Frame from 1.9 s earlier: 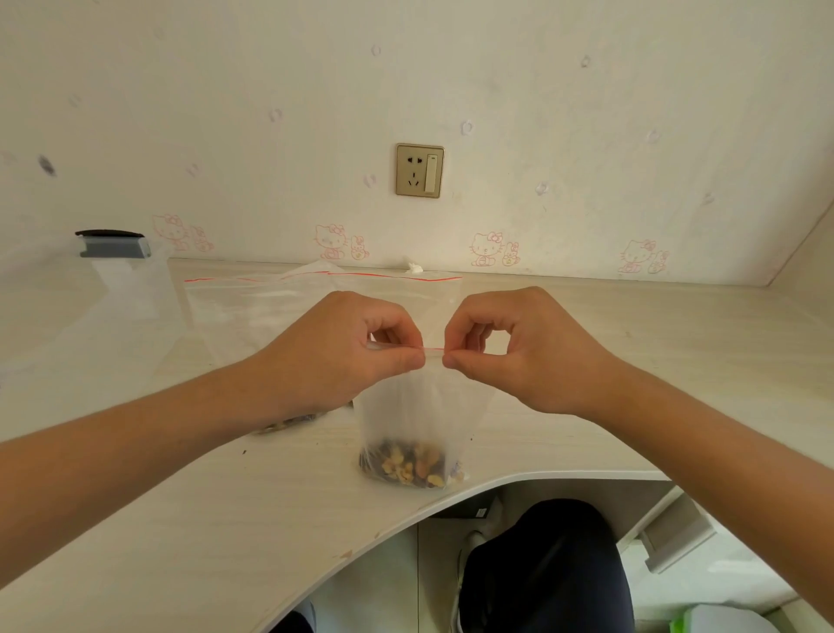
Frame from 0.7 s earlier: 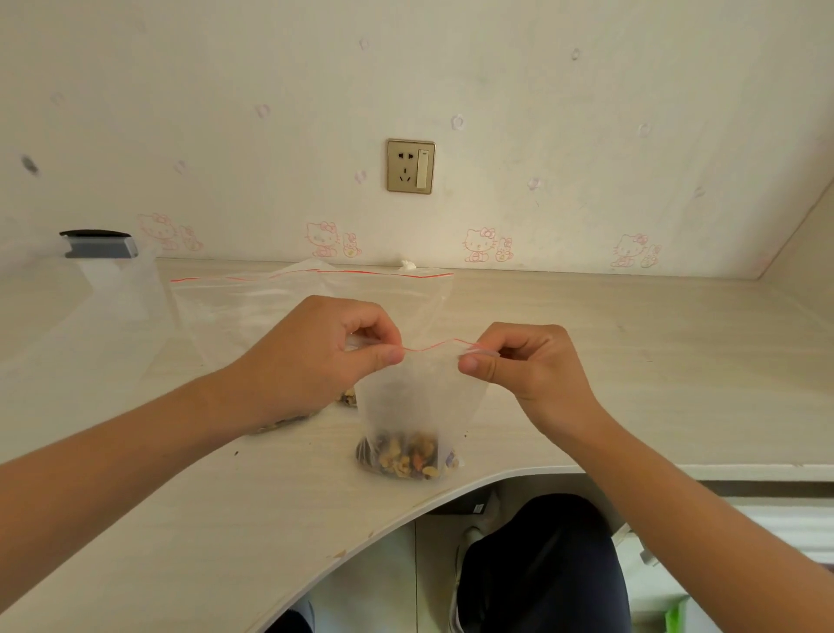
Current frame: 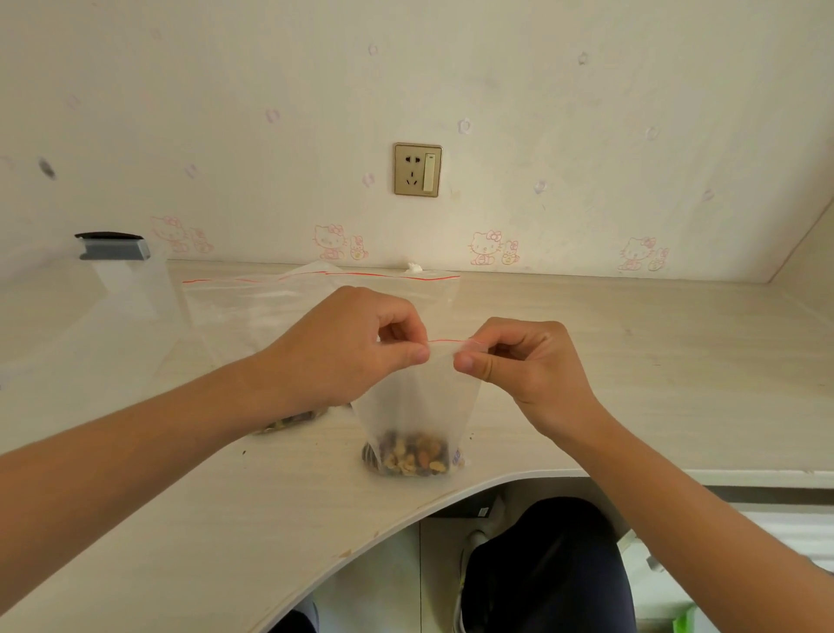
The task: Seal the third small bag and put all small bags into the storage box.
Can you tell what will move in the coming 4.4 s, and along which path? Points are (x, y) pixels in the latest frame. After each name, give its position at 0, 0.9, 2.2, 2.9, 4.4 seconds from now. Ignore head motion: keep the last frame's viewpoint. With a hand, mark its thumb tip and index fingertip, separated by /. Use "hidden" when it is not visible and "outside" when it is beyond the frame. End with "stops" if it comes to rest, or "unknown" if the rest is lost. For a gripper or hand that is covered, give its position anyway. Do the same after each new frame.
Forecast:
small zip bag of nuts: (414, 411) (411, 411) hidden hidden (249, 211)
small zip bag of nuts: (250, 333) (250, 333) hidden hidden (89, 274)
left hand: (427, 352)/(424, 355) (401, 342)/(400, 351) unknown
right hand: (457, 361)/(461, 356) (449, 341)/(456, 349) unknown

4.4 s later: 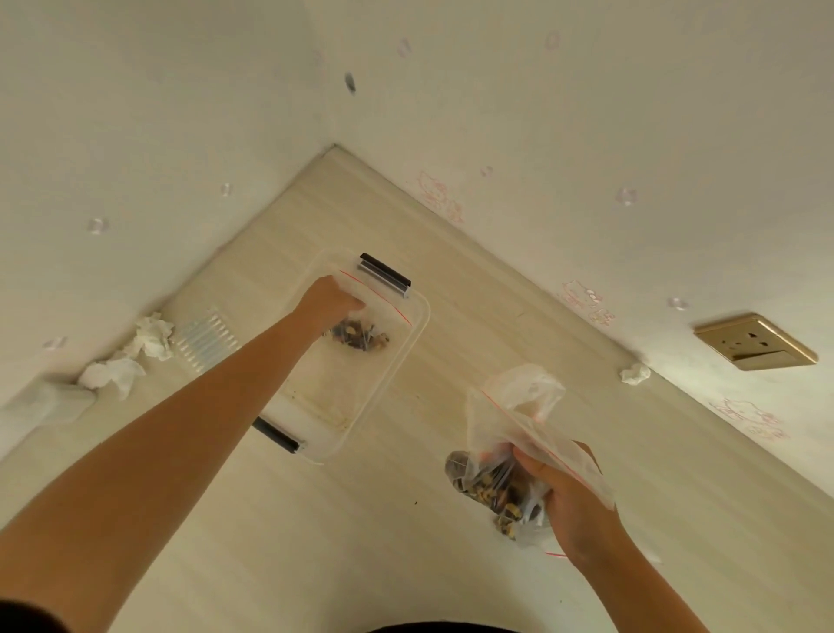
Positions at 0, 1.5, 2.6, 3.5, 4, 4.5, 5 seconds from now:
small zip bag of nuts: (515, 467) (404, 412) (423, 435) hidden hidden hidden hidden
small zip bag of nuts: (547, 538) (547, 538) (596, 551) (412, 463) (421, 459) (568, 604) outside
clear storage box with black latches: (341, 363) (415, 429) (421, 446) (422, 451) (424, 446) (573, 566) outside
left hand: (360, 307)/(358, 301) (350, 452)/(342, 445) (363, 474)/(358, 499) (363, 487)/(378, 479) (368, 474)/(373, 437) (505, 583)/(524, 531) outside
right hand: (514, 452)/(510, 465) (407, 370)/(407, 378) (621, 530)/(644, 583) (415, 438)/(435, 455) (494, 435)/(506, 433) outside outside

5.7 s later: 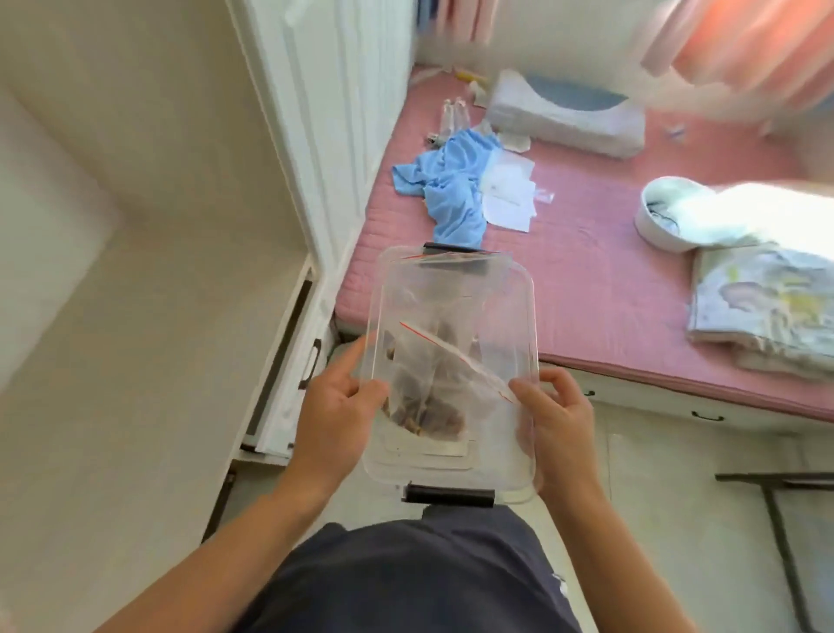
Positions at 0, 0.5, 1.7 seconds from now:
small zip bag of nuts: (437, 388) (770, 368) outside
clear storage box with black latches: (451, 375) (799, 363) outside
left hand: (380, 379)/(387, 319) (744, 331)/(773, 285) outside
right hand: (511, 384)/(516, 384) outside outside

